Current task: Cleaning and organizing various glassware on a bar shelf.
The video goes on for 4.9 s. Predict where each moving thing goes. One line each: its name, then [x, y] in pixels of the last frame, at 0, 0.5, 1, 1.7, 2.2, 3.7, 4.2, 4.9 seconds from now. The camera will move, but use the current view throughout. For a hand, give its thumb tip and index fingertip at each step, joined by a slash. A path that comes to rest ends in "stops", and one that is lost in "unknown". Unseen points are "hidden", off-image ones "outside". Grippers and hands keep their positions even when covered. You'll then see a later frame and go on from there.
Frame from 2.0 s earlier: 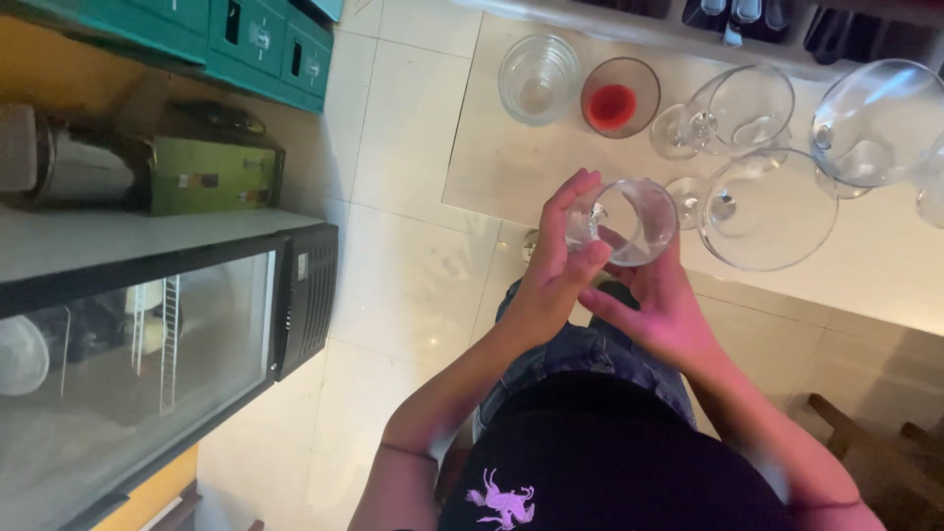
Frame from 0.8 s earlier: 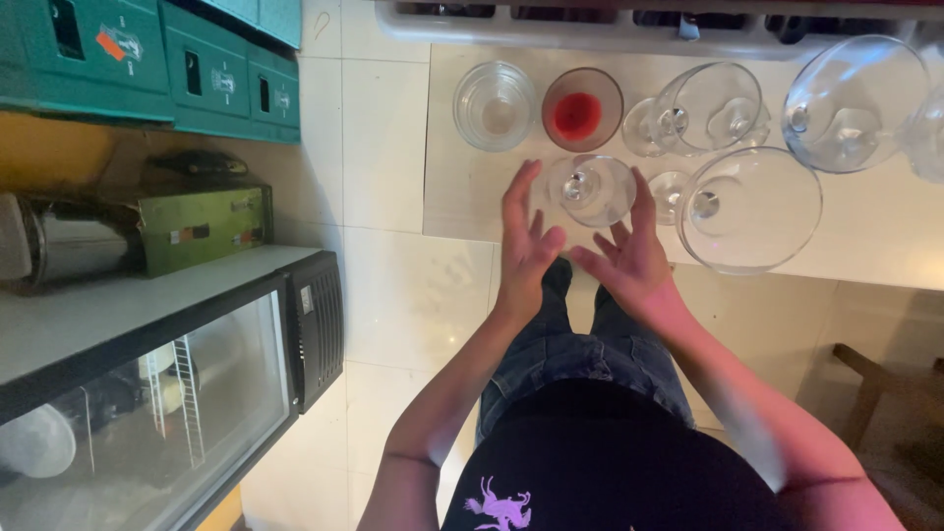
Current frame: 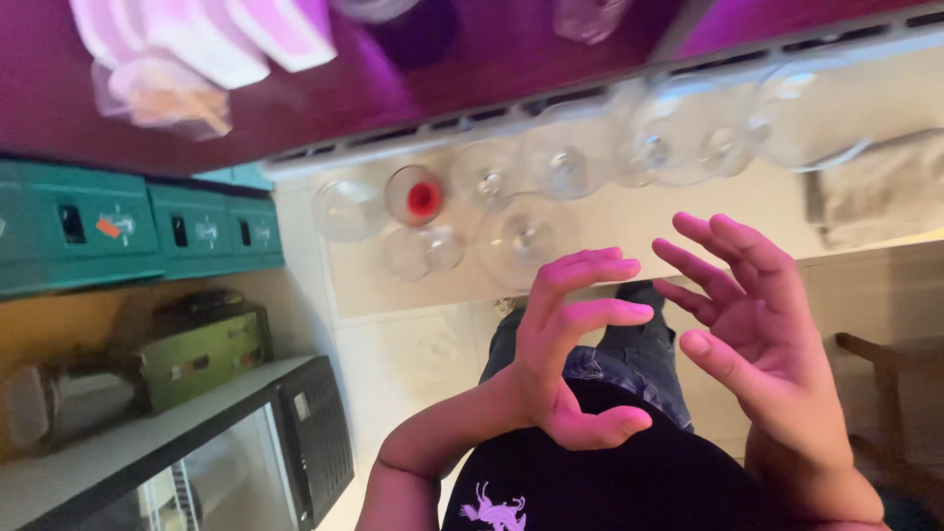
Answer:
tall clear footed glass: hidden hidden hidden outside outside outside [566, 281] [513, 269]
left hand: [646, 415]/[630, 309] outside outside outside outside [893, 368]/[739, 205] [562, 353]/[528, 268] [514, 316]/[500, 264]
right hand: [683, 337]/[720, 213] outside outside outside outside [847, 348]/[899, 162] [633, 351]/[607, 221] [574, 306]/[558, 222]

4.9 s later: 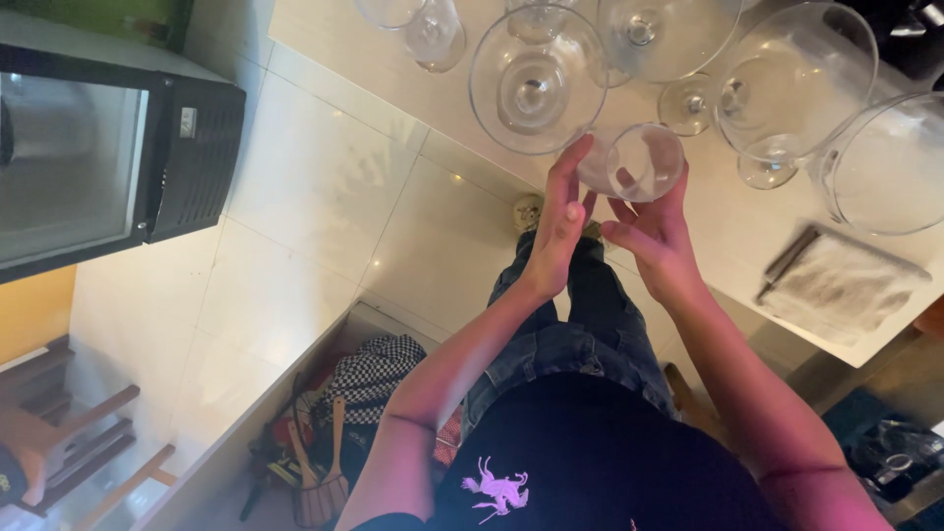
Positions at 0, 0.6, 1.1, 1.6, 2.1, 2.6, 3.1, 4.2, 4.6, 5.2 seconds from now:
tall clear footed glass: [631, 162] [638, 124] [682, 113] stops
folded off-white cloth: [841, 288] [841, 288] [841, 288] [841, 288] [841, 288] [774, 240] outside outside outside outside
left hand: [568, 209]/[580, 139] [587, 183]/[574, 121] [655, 262]/[673, 241] [857, 352]/[897, 321] [797, 259]/[805, 234] [727, 232]/[720, 194] outside outside outside outside
right hand: [611, 235]/[668, 138] [610, 194]/[681, 104] [692, 252]/[724, 184] [909, 412]/outside [881, 342]/[929, 299] [795, 259]/[837, 238] outside outside outside outside

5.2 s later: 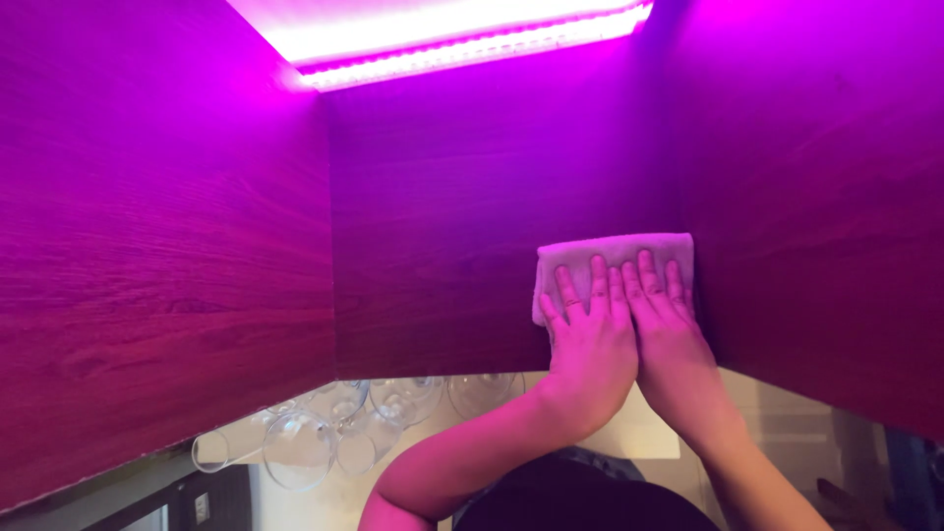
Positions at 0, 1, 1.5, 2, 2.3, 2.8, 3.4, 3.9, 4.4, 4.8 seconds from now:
folded off-white cloth: [614, 276] [594, 123] [580, 195] [530, 323] [501, 348] [493, 356] [479, 198] [472, 178] [469, 294] [462, 326]
left hand: [617, 327]/[612, 267] [582, 186]/[582, 127] [587, 241]/[577, 193] [561, 356]/[548, 302] [536, 366]/[521, 314] [527, 368]/[515, 317] [513, 232]/[503, 187] [509, 217]/[499, 172] [509, 321]/[500, 271] [508, 348]/[499, 297]
right hand: [637, 330]/[626, 265] [576, 198]/[600, 119] [588, 260]/[595, 189] [572, 367]/[558, 307] [547, 386]/[525, 329] [533, 399]/[511, 331] [509, 255]/[501, 186] [505, 236]/[500, 169] [514, 339]/[506, 275] [515, 361]/[511, 297]

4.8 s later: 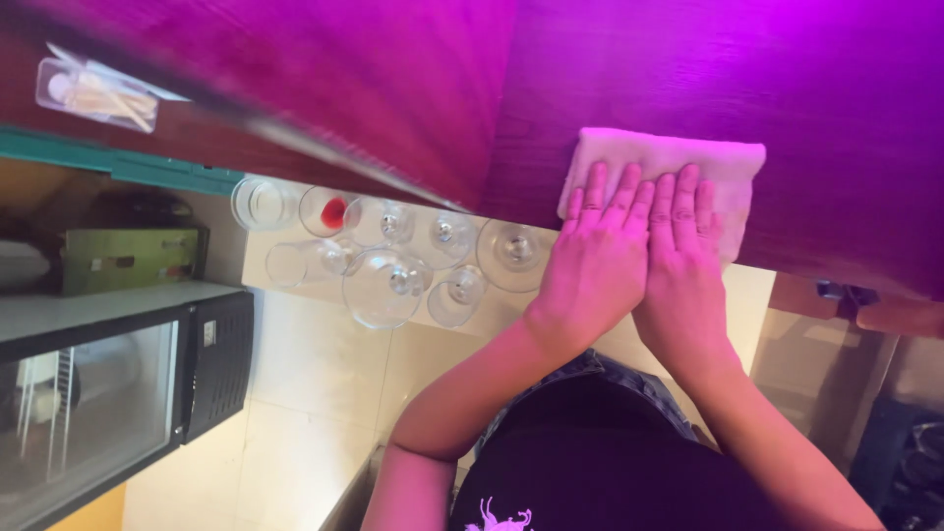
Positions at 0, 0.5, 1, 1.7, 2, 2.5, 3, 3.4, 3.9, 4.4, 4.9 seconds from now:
folded off-white cloth: [662, 184] [613, 193] [590, 160] [618, 2] [618, 33] [600, 203] [761, 212] [849, 242] [812, 318] [930, 370] outside
left hand: [638, 237]/[646, 179] [594, 242]/[595, 187] [578, 204]/[575, 148] [610, 45]/outside [613, 85]/[601, 23] [586, 255]/[581, 199] [721, 261]/[744, 208] [819, 286]/[846, 238] [787, 373]/[828, 316] outside outside
right hand: [639, 254]/[665, 181] [594, 260]/[613, 186] [587, 224]/[591, 147] [600, 85]/outside [602, 111]/[612, 25] [599, 276]/[598, 209] [775, 277]/[774, 226] [867, 300]/[882, 265] [834, 368]/[868, 339] [930, 382]/outside outside

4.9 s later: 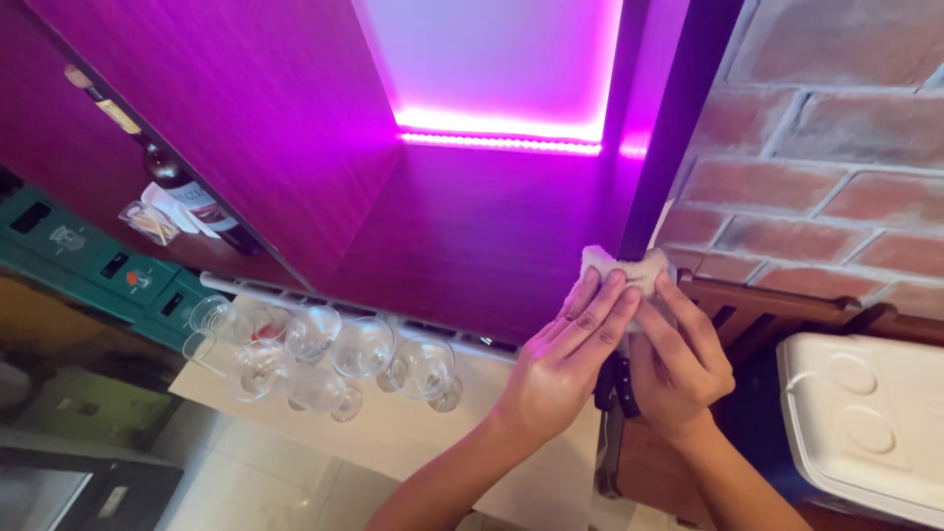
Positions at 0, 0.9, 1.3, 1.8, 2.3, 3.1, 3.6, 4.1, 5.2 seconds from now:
folded off-white cloth: [625, 276] outside [712, 112] [640, 306] [657, 329] [501, 197] [531, 147] [482, 249] [452, 141]
left hand: [596, 332]/[634, 291] outside [635, 194]/[685, 122] [602, 349]/[634, 312] [572, 348]/[549, 294] [495, 322]/[463, 302] [477, 338]/[457, 329] [470, 350]/[447, 342] [478, 346]/[463, 338]
right hand: [649, 315]/[642, 297] outside [742, 204]/[706, 135] [655, 355]/[644, 318] [674, 332]/[689, 299] [534, 204]/[517, 171] [547, 159]/[542, 113] [477, 264]/[476, 241] [459, 157]/[440, 130]

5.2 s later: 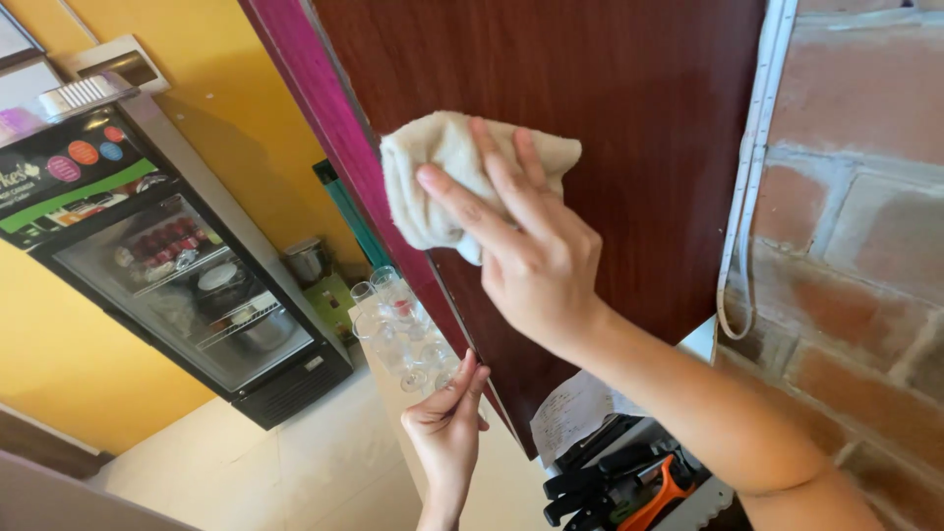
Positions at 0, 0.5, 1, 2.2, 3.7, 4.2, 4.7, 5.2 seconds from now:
folded off-white cloth: [465, 180] outside [433, 94] [246, 430] [470, 461] [477, 445] stops
wide-rimmed clear cocktail glass: [399, 376] [399, 376] [399, 376] [399, 376] [399, 376] [399, 376] [414, 330] [398, 333]
left hand: [482, 374]/[476, 357] [493, 369]/[485, 354] [497, 373]/[489, 356] [385, 488]/[390, 450] [487, 440]/[485, 429] [500, 432]/[497, 383] [496, 415]/[501, 358] [478, 429]/[500, 385]
right hand: [484, 193]/[434, 171] [729, 5]/outside [469, 119]/[417, 92] [424, 450]/[392, 415] [491, 491]/[496, 454] [486, 453]/[539, 423] [475, 417]/[543, 390] [465, 420]/[542, 413]

